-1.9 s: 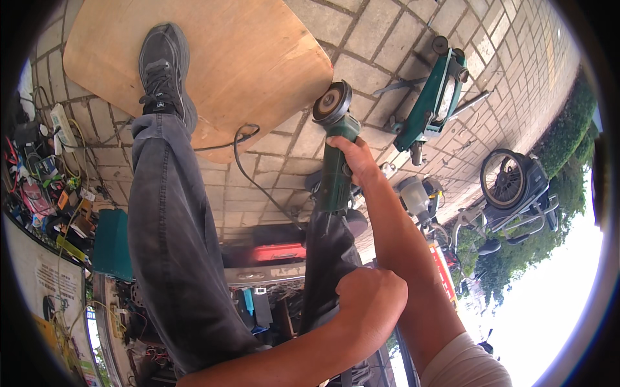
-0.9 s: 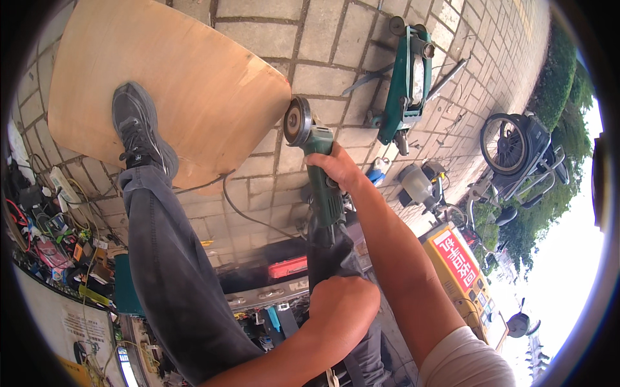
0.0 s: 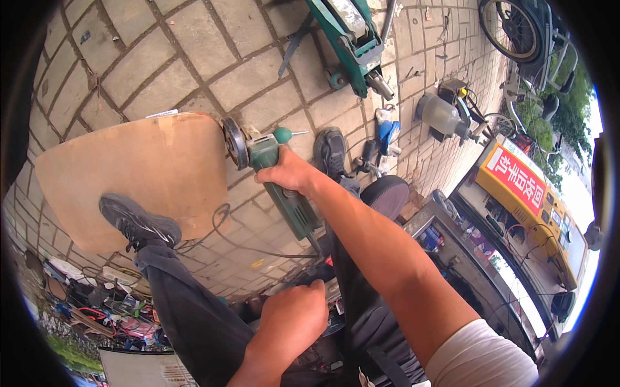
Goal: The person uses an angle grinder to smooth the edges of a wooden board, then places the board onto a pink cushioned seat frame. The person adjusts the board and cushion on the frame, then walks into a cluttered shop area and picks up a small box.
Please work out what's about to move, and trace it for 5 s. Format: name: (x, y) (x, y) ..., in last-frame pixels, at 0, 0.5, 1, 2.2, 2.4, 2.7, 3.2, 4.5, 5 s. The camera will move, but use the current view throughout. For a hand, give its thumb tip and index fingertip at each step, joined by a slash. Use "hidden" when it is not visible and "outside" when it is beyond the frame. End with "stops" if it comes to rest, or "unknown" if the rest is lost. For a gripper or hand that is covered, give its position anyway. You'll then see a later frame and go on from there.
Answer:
green angle grinder: (277, 179) (282, 151) (281, 144) (270, 120) (282, 138) (280, 166) (276, 171) (284, 149) (284, 136)
left hand: (324, 305)/(314, 299) (323, 305)/(313, 299) (323, 307)/(314, 301) (324, 314)/(313, 305) (325, 313)/(315, 305) (323, 311)/(316, 304) (319, 311)/(315, 303) (321, 328)/(317, 327) (324, 329)/(321, 328)
right hand: (258, 176)/(270, 160) (264, 158)/(279, 134) (259, 152)/(274, 126) (251, 131)/(264, 96) (256, 145)/(269, 122) (257, 163)/(264, 156) (253, 168)/(265, 152) (258, 153)/(279, 126) (257, 143)/(277, 111)

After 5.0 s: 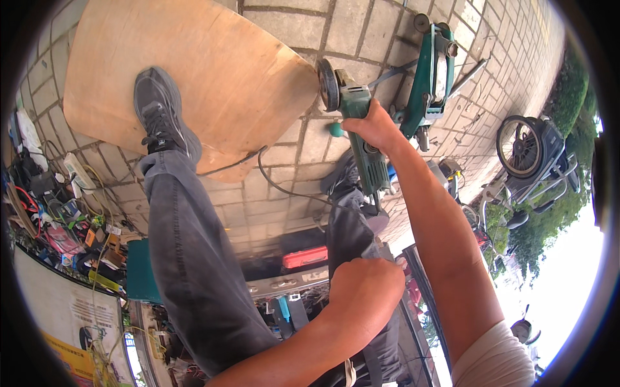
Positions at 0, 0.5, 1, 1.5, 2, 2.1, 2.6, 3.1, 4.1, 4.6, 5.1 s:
green angle grinder: (362, 132) (360, 100) (345, 151) (411, 202) (414, 300) (413, 315) (316, 368) (125, 330) (136, 265) (137, 243) (147, 233)
left hand: (376, 288)/(373, 286) (377, 286)/(374, 285) (369, 281)/(365, 280) (356, 253)/(365, 216) (341, 329)/(356, 308) (348, 334)/(356, 314) (313, 352)/(291, 310) (167, 336)/(143, 314) (161, 262)/(160, 259) (157, 236)/(157, 238) (169, 226)/(167, 230)
right hand: (345, 124)/(363, 111) (346, 101)/(366, 79) (332, 138)/(335, 140) (388, 176)/(383, 173) (391, 233)/(387, 218) (395, 251)/(393, 233) (315, 327)/(314, 307) (163, 332)/(171, 300) (192, 286)/(201, 267) (161, 248)/(167, 228) (81, 196)/(76, 192)

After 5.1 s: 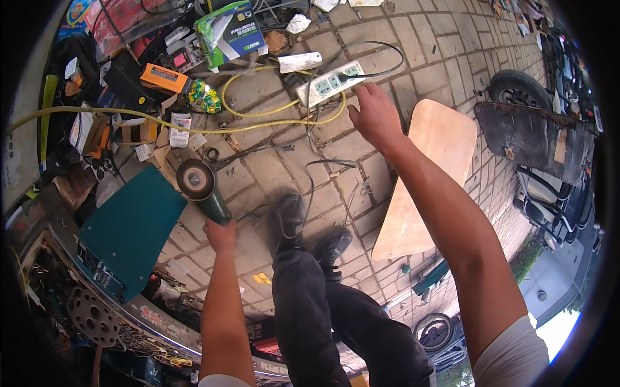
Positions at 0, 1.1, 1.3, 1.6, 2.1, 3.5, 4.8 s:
rounded plywood board: (431, 174) (431, 174) (431, 174) (431, 174) (431, 174) (431, 174) (489, 230)
left hand: (231, 223)/(209, 218) (267, 324)/(262, 319) (287, 322)/(298, 313) (421, 357)/(416, 337) (410, 339)/(405, 337) (78, 208)/(85, 219) (330, 355)/(327, 342)
right hand: (354, 105)/(354, 93) (260, 195)/(276, 136) (281, 340)/(280, 302) (352, 369)/(346, 350) (387, 328)/(383, 323) (375, 334)/(371, 333) (506, 281)/(497, 276)

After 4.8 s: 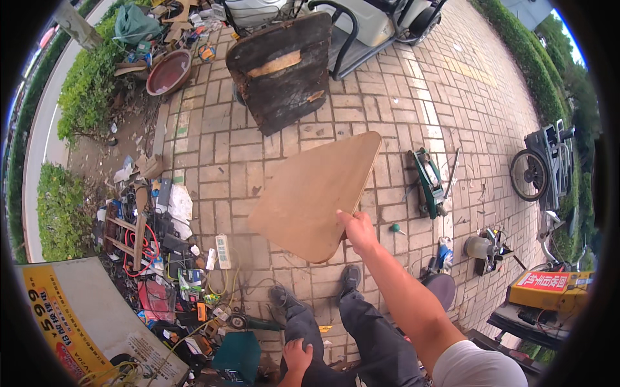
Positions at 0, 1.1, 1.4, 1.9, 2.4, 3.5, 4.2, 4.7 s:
rounded plywood board: (315, 196) (402, 146) (255, 116) (109, 132) (91, 77) outside outside outside
left hand: (309, 344)/(301, 339) (212, 314)/(216, 319) (154, 253)/(163, 255) (44, 151)/(61, 149) (53, 76)/(58, 79) outside outside outside
right hand: (342, 212)/(337, 217) (454, 171)/(460, 178) (278, 90)/(317, 96) (102, 44)/(99, 45) (146, 11)/(151, 18) outside outside outside

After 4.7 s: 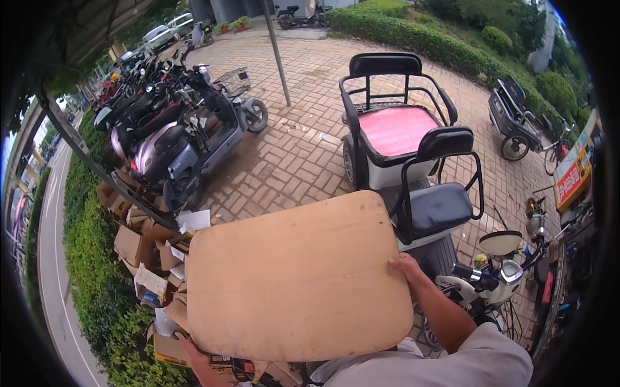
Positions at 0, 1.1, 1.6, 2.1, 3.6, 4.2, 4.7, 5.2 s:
rounded plywood board: (298, 279) (364, 93) (384, 114) (394, 126) (399, 137) (401, 135) stops
left hand: (177, 335)/(193, 328) (324, 85)/(323, 81) (350, 115)/(350, 119) (360, 141)/(358, 145) (389, 115)/(392, 110) (380, 126)/(381, 118) (357, 115)/(352, 116) (357, 110)/(354, 113)
right hand: (390, 261)/(383, 262) (377, 110)/(378, 111) (402, 135)/(406, 136) (409, 149)/(409, 150) (405, 159)/(403, 161) (423, 148)/(432, 156) (434, 145)/(442, 151) (434, 139)/(441, 144)

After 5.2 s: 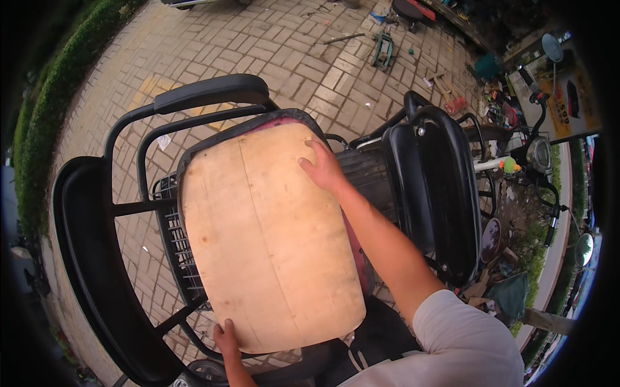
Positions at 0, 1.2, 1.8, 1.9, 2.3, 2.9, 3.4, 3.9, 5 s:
rounded plywood board: (269, 237) (280, 261) (285, 354) (285, 357) (521, 292) (507, 260) (486, 185) (472, 185) (472, 185)
pink seat cushion with black trim: (356, 250) (356, 250) (356, 250) (356, 250) (356, 250) (356, 250) (356, 250) (356, 250) (284, 292)
left hand: (228, 321)/(228, 320) (237, 331)/(240, 326) outside outside unknown
right hand: (301, 161)/(309, 142) (372, 273)/(377, 270) (388, 339)/(384, 336) (395, 345)/(390, 338) (511, 271)/(504, 261) (493, 299)/(489, 286) (479, 226)/(480, 220) (483, 223)/(478, 224) (367, 263)/(371, 252)

